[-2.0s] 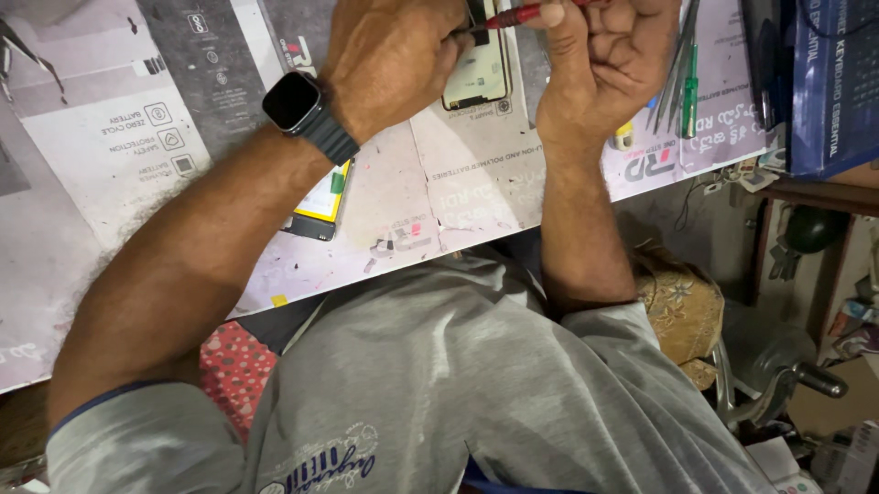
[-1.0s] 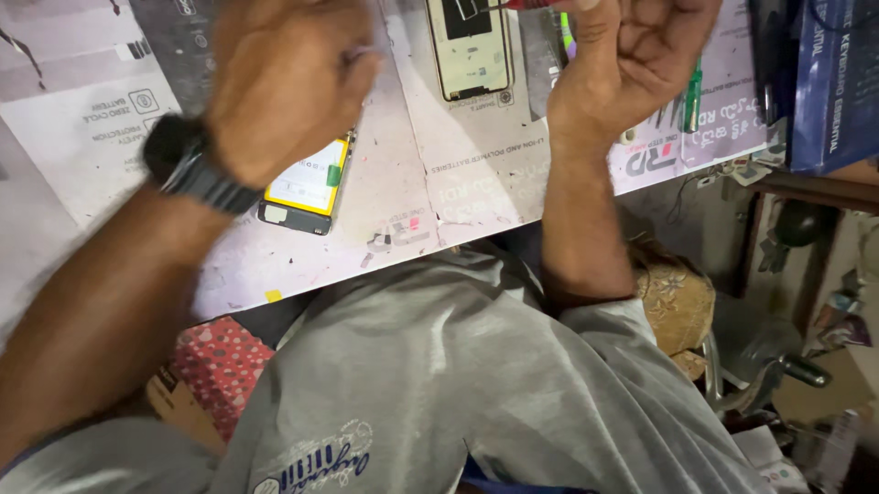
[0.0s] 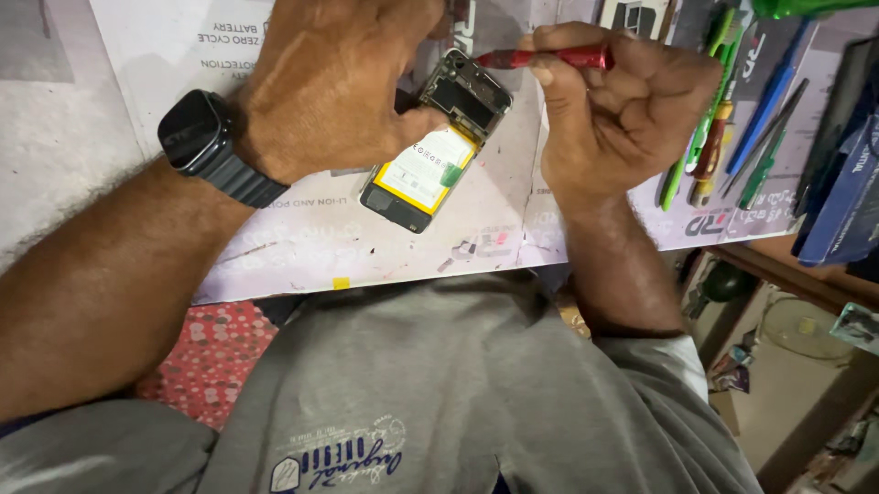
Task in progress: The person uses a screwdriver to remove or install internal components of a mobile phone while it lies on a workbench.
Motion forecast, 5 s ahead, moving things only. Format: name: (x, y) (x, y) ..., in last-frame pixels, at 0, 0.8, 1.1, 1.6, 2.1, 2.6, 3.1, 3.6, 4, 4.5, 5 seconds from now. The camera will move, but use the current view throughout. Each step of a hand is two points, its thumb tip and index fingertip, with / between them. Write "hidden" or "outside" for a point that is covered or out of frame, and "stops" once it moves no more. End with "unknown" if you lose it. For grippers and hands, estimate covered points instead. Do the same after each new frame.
opened smartphone with yellow-edged battery: (437, 141) (435, 140) (441, 135) (451, 130) (462, 121) (457, 125) (438, 135) (456, 118) (451, 128) stops
red precision screwdriver: (538, 59) (536, 52) (587, 84) (576, 72) (587, 59) (612, 54) (624, 84) (619, 69) (618, 67) (599, 79) (589, 82)
left hand: (438, 120)/(426, 35) (434, 113)/(433, 5) (441, 117)/(437, 13) (459, 115)/(443, 28) (469, 157)/(427, 39) (459, 135)/(426, 51) (442, 121)/(440, 81) (449, 114)/(465, 64) (446, 127)/(468, 76) stops
right hand: (546, 65)/(625, 57) (549, 55)/(628, 39) (605, 83)/(689, 79) (590, 72)/(673, 56) (596, 59)/(682, 37) (619, 56)/(710, 46) (651, 81)/(742, 71) (662, 70)/(744, 65) (659, 64)/(736, 61) (635, 72)/(720, 69) (625, 81)/(717, 69)

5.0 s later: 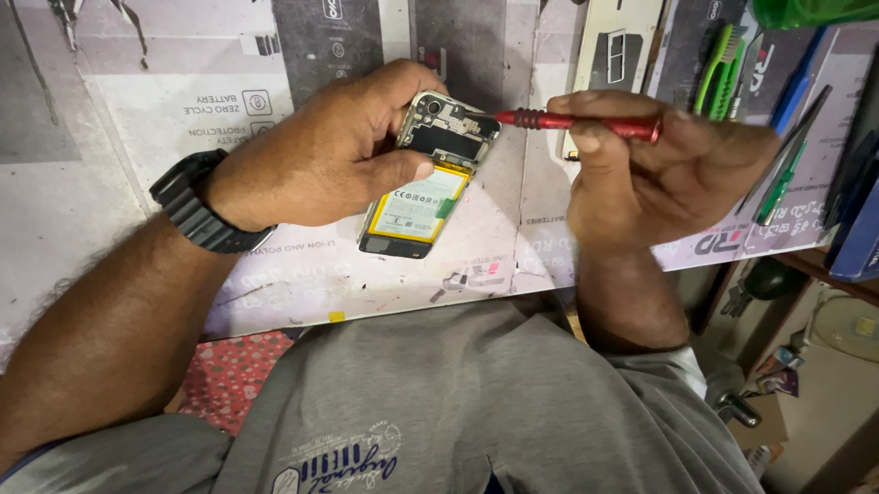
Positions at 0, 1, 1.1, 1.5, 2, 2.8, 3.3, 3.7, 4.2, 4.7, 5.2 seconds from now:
red precision screwdriver: (566, 122) (540, 144) (538, 140) (530, 154) (521, 167) stops
right hand: (604, 119)/(695, 111) (535, 173)/(591, 154) (544, 166)/(588, 145) (515, 187)/(563, 173) (509, 198)/(546, 176) (503, 203)/(543, 182) (527, 182)/(556, 165) (529, 172)/(550, 170) (511, 195)/(548, 180) (529, 168)/(564, 166) (514, 172)/(555, 176)

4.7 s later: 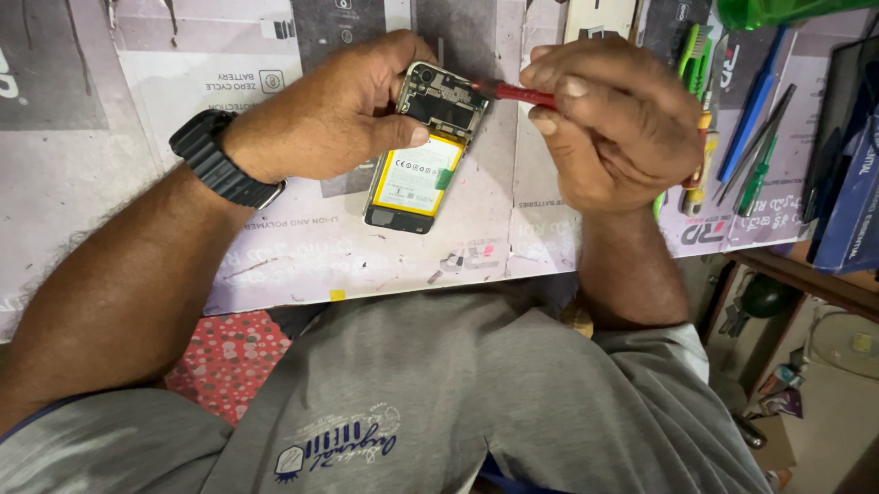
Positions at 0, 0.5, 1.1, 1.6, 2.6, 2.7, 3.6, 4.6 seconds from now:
red precision screwdriver: (530, 96) (527, 99) (529, 102) (530, 96) (532, 93) (528, 99) (523, 95) (556, 71)
left hand: (430, 134)/(442, 95) (426, 134)/(438, 96) (416, 130)/(437, 92) (415, 132)/(438, 93) (415, 130)/(438, 92) (413, 129)/(433, 90) (416, 128)/(436, 88) (420, 136)/(438, 98)
right hand: (532, 105)/(562, 89) (519, 110)/(555, 99) (519, 129)/(557, 105) (542, 105)/(561, 91) (540, 100)/(566, 81) (520, 124)/(555, 101) (512, 113)/(541, 101) (573, 75)/(637, 32)

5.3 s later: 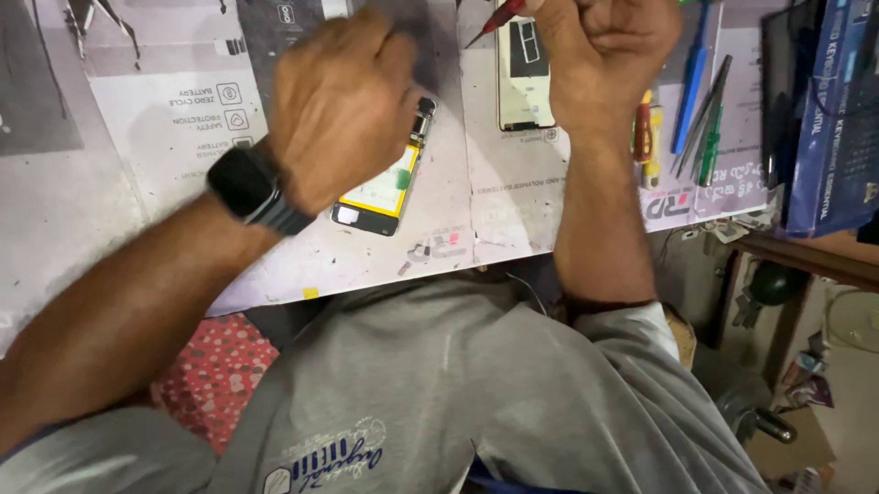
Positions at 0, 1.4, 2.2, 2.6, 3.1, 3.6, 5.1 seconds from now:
opened smartphone with yellow-edged battery: (389, 165) (408, 140) (370, 133) (377, 128) (382, 121) (380, 117) (363, 122)
red precision screwdriver: (510, 10) hidden (501, 29) (522, 27) (543, 18) (511, 39) (473, 26)
left hand: (413, 98)/(390, 66) (424, 155)/(360, 72) (398, 113)/(365, 78) (387, 112)/(391, 97) (383, 111)/(394, 91) (383, 109)/(403, 86) (368, 119)/(393, 89)

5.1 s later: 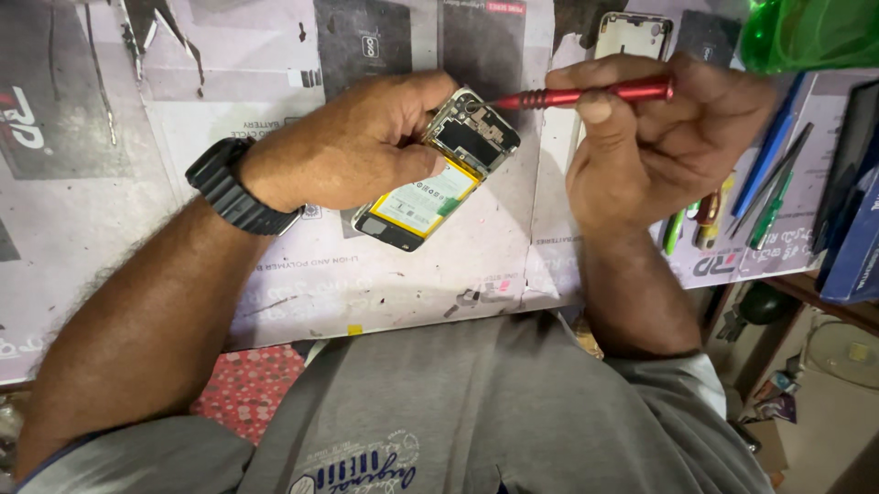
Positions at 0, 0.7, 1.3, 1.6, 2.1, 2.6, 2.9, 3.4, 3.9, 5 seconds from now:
red precision screwdriver: (577, 96) (551, 124) (531, 138) (535, 135) (544, 131) (543, 132) (546, 128) (549, 123) (543, 127) (542, 125)
right hand: (600, 89)/(697, 65) (563, 124)/(641, 99) (521, 172)/(554, 157) (542, 154)/(565, 153) (537, 144)/(575, 146) (538, 147)/(576, 140) (541, 148)/(582, 138) (560, 139)/(589, 129) (543, 150)/(576, 132) (535, 143)/(578, 131)

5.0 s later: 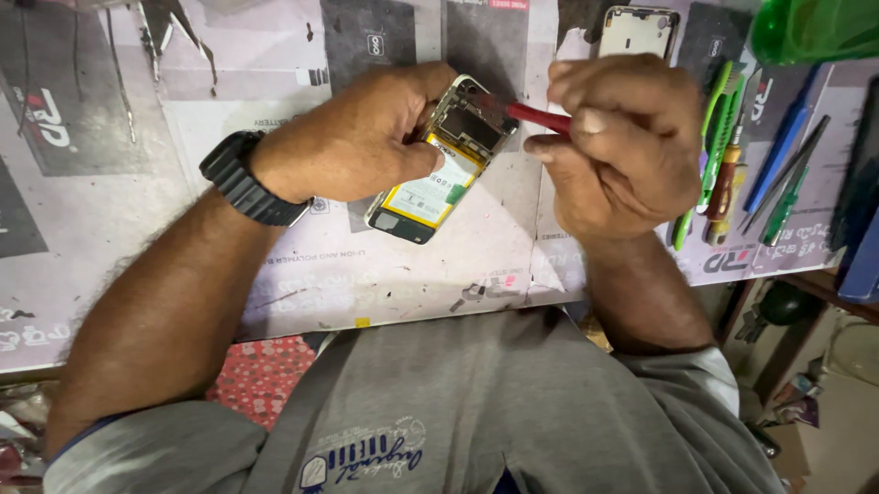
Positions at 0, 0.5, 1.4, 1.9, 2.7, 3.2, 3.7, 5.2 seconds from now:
opened smartphone with yellow-edged battery: (442, 161) (440, 159) (440, 161) (441, 160) (443, 156) (435, 149) (427, 142) (441, 150)
red precision screwdriver: (541, 118) (542, 109) (541, 115) (554, 103) (672, 93) (693, 117) (692, 118) (677, 204)
left hand: (444, 157)/(483, 123) (445, 156)/(485, 122) (439, 158)/(480, 124) (438, 160)/(472, 117) (458, 133)/(437, 109) (511, 143)/(503, 123) (581, 125)/(588, 124) (454, 163)/(417, 103)
right hand: (534, 136)/(577, 123) (558, 122)/(586, 90) (549, 129)/(583, 115) (564, 115)/(633, 82) (685, 98)/(777, 64) (693, 112)/(748, 87) (697, 110)/(736, 89) (703, 211)/(731, 183)

